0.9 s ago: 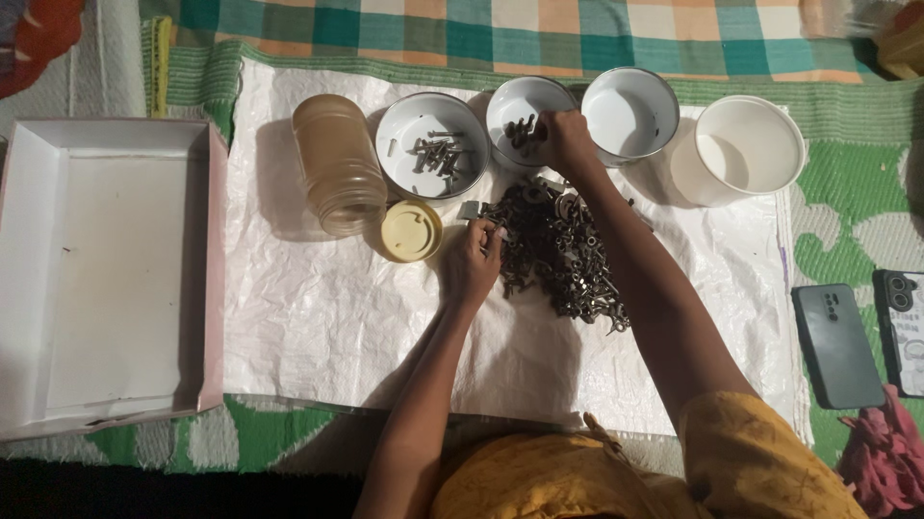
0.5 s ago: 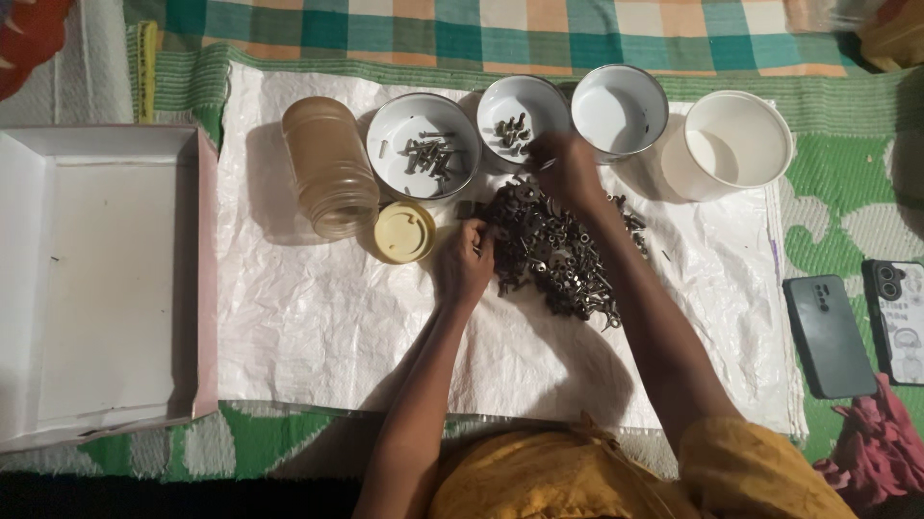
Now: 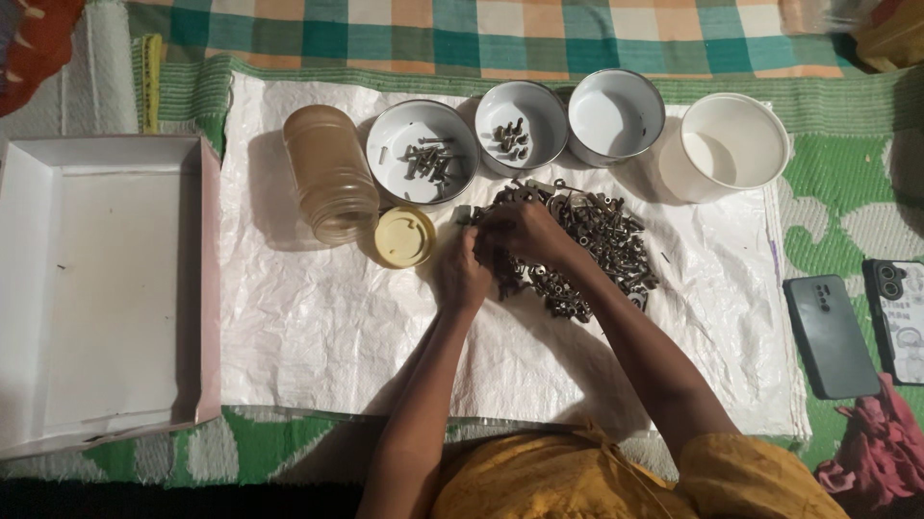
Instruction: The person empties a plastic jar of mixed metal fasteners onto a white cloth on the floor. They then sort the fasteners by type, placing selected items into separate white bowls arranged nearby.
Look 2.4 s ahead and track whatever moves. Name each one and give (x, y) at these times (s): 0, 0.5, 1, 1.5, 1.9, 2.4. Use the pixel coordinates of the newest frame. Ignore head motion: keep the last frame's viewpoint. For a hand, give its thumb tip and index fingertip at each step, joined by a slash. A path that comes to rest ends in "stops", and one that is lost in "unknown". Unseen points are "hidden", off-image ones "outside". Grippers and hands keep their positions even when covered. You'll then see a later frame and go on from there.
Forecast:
small metal screw: (481, 226) (539, 149) (532, 101) hidden hidden hidden
small metal screw: hidden hidden hidden (476, 233) (487, 223) (545, 121)
left hand: (478, 249)/(474, 232) (497, 242)/(480, 230) (482, 240)/(467, 223) (466, 234)/(463, 214) (494, 241)/(459, 215) (488, 239)/(462, 209)
right hand: (485, 238)/(481, 226) (539, 156)/(538, 148) (539, 118)/(533, 96) (487, 250)/(478, 238) (496, 230)/(492, 216) (553, 133)/(547, 127)

